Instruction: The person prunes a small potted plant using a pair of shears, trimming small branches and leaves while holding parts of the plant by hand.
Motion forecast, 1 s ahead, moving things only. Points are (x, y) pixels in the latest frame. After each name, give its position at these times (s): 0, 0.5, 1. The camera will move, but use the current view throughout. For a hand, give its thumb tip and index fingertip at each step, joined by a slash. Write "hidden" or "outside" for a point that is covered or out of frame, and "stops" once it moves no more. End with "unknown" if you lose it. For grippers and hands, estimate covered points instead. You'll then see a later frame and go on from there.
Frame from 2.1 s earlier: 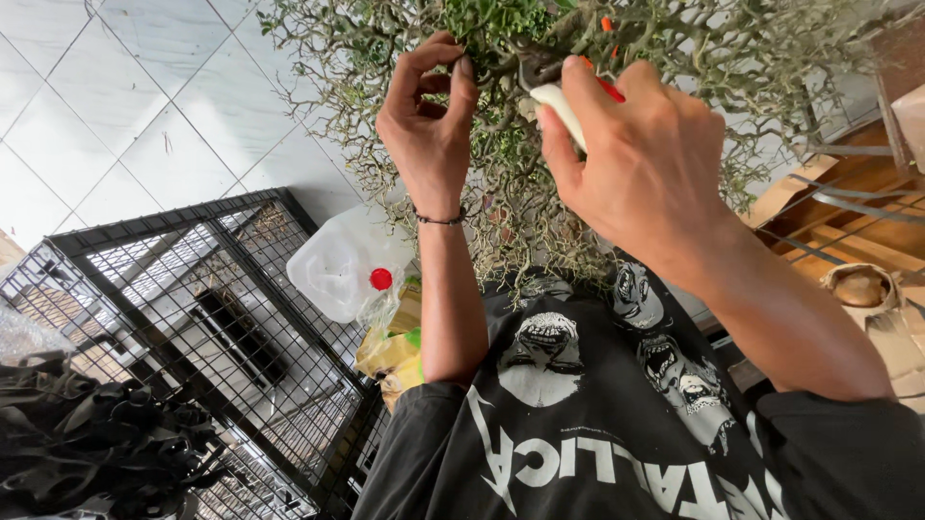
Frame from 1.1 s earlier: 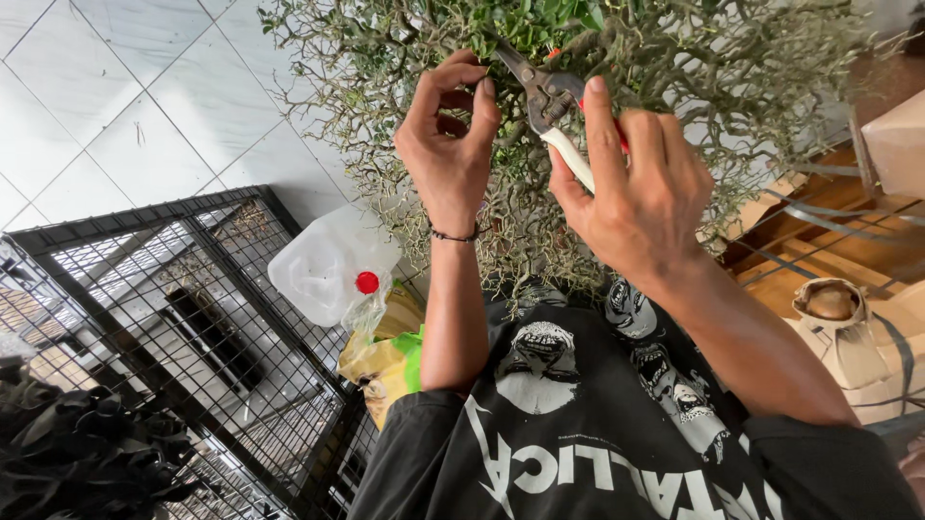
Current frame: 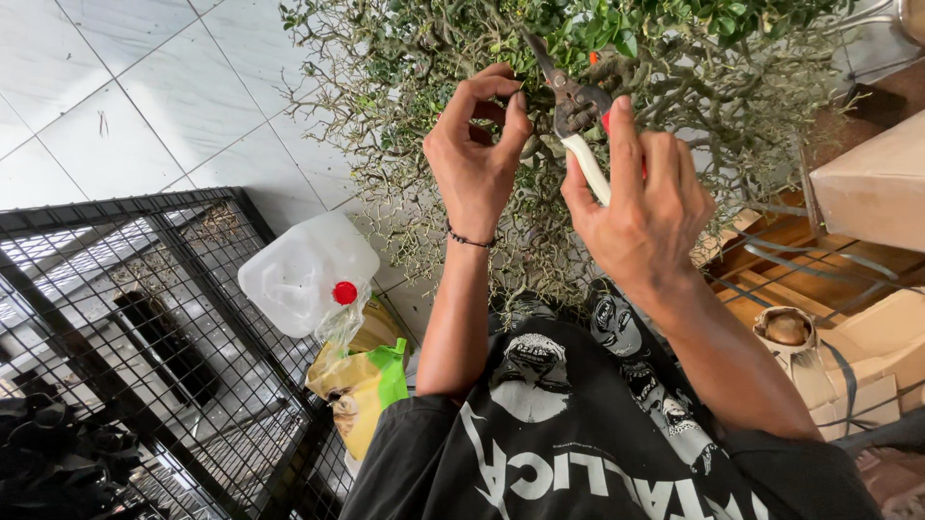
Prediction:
right hand: (573, 151)/(620, 110) (577, 170)/(628, 128) (574, 164)/(622, 125)

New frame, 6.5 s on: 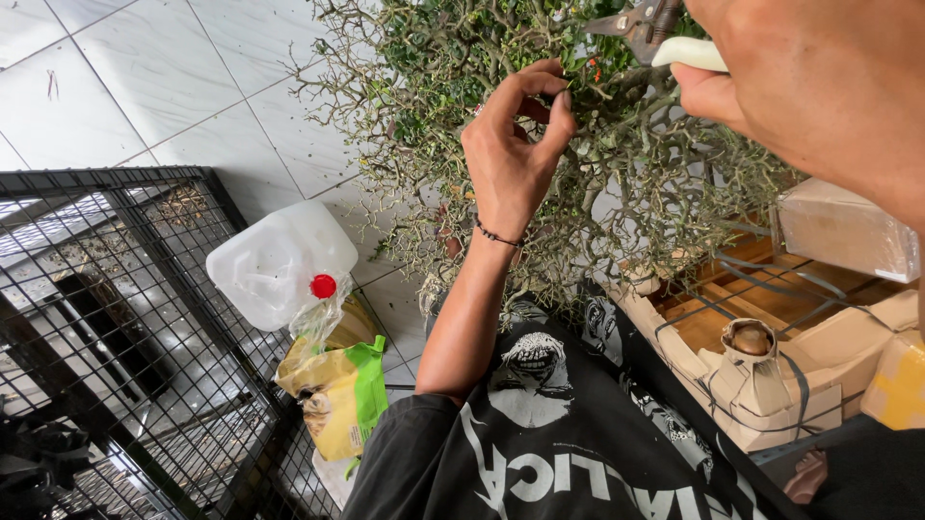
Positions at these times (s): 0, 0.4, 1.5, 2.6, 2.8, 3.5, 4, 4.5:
pruning shears with red and white handles: hidden (684, 33) (642, 143) (653, 141) (658, 134) (674, 108) (662, 107) (657, 102)

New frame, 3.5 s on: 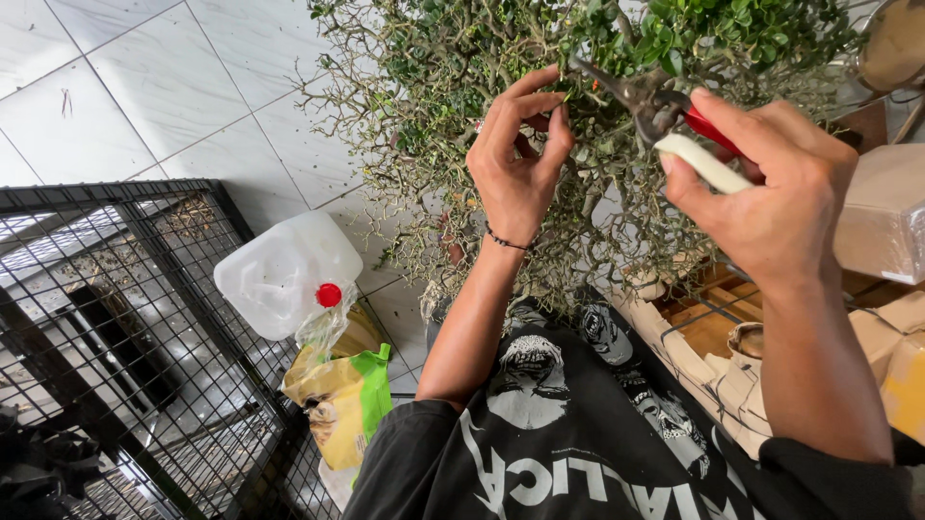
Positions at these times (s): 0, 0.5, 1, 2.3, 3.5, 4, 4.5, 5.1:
pruning shears with red and white handles: (668, 118) (656, 118) (651, 114) (718, 122) (628, 122) (622, 121) (627, 137) (620, 126)
left hand: (564, 119)/(561, 110) (566, 117)/(563, 110) (563, 116)/(562, 114) (567, 116)/(565, 111) (570, 32)/(574, 21) (568, 32)/(573, 28) (569, 15)/outside (569, 23)/(571, 17)
right hand: (670, 152)/(700, 102) (673, 151)/(684, 102) (654, 151)/(687, 98) (715, 167)/(747, 114) (646, 153)/(624, 164) (635, 155)/(631, 150) (629, 172)/(637, 155) (618, 164)/(640, 135)

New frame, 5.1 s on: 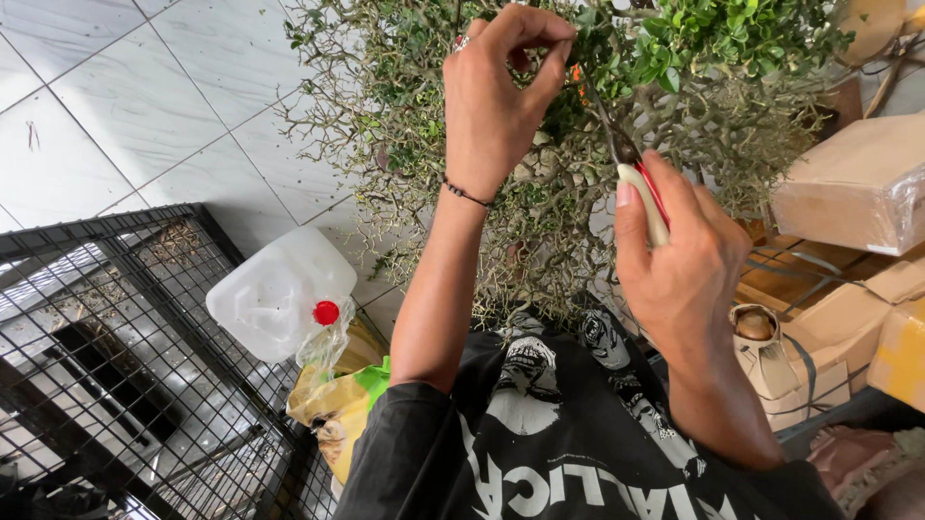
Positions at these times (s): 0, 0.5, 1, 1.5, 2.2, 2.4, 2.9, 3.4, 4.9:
pruning shears with red and white handles: (627, 156) (630, 159) (631, 152) (634, 142) (636, 156) (638, 159) (638, 152) (642, 168) (789, 279)
left hand: (568, 54)/(570, 49) (564, 62)/(568, 51) (563, 66)/(569, 56) (562, 69)/(569, 58) (565, 68)/(572, 58) (564, 67)/(572, 57) (568, 68)/(573, 59) (564, 63)/(581, 16) outside
right hand: (628, 195)/(648, 162) (632, 198)/(653, 165) (627, 193)/(657, 156) (622, 178)/(658, 154) (631, 195)/(668, 161) (632, 197)/(670, 163) (632, 191)/(668, 155) (632, 206)/(668, 177) (790, 307)/(805, 287)

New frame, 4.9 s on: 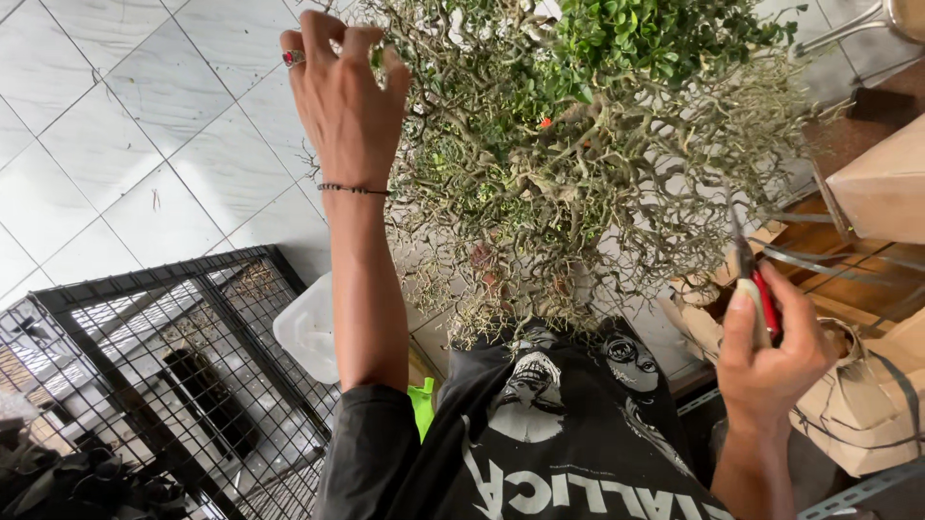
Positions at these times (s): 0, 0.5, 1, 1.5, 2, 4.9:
pruning shears with red and white handles: (747, 270) (779, 288) (784, 285) (827, 323) hidden (566, 224)
left hand: (389, 62)/(377, 48) (500, 81)/(496, 68) (472, 67)/(470, 64) (305, 326)/(326, 332) (562, 433)/(555, 431) unknown
right hand: (749, 298)/(768, 278) (779, 314)/(794, 301) (786, 312)/(801, 297) (829, 311)/(837, 314) (784, 294)/(783, 313) (642, 218)/(658, 253)

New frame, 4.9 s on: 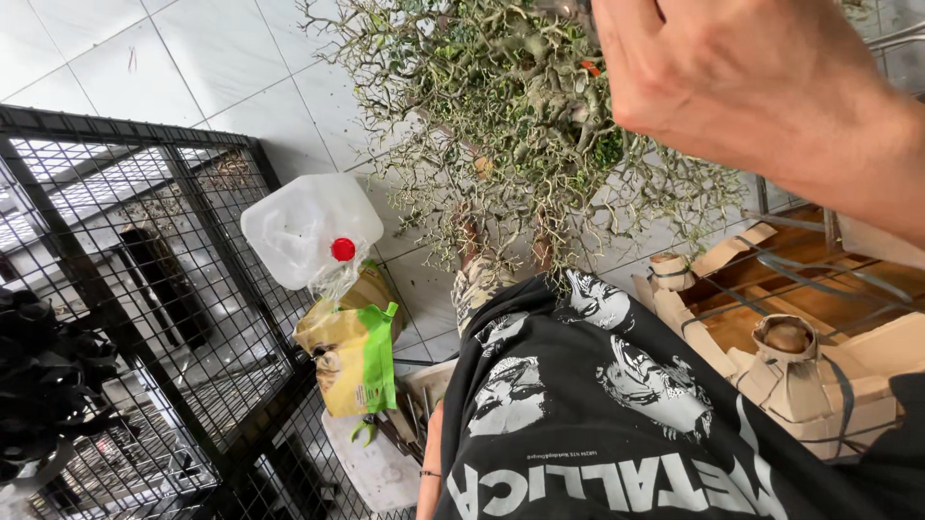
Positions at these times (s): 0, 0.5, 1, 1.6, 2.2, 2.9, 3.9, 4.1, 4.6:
pruning shears with red and white handles: (585, 14) (574, 37) (596, 46) (617, 56) (575, 177) (580, 164) (582, 80) (585, 78) (584, 96)
right hand: (683, 10)/(685, 75) (613, 44)/outside (631, 63)/(600, 38) (596, 101)/(653, 40) (583, 209)/(583, 190) (623, 182)/(565, 207) (613, 106)/(576, 137) (614, 104)/(584, 141) (610, 123)/(573, 133)

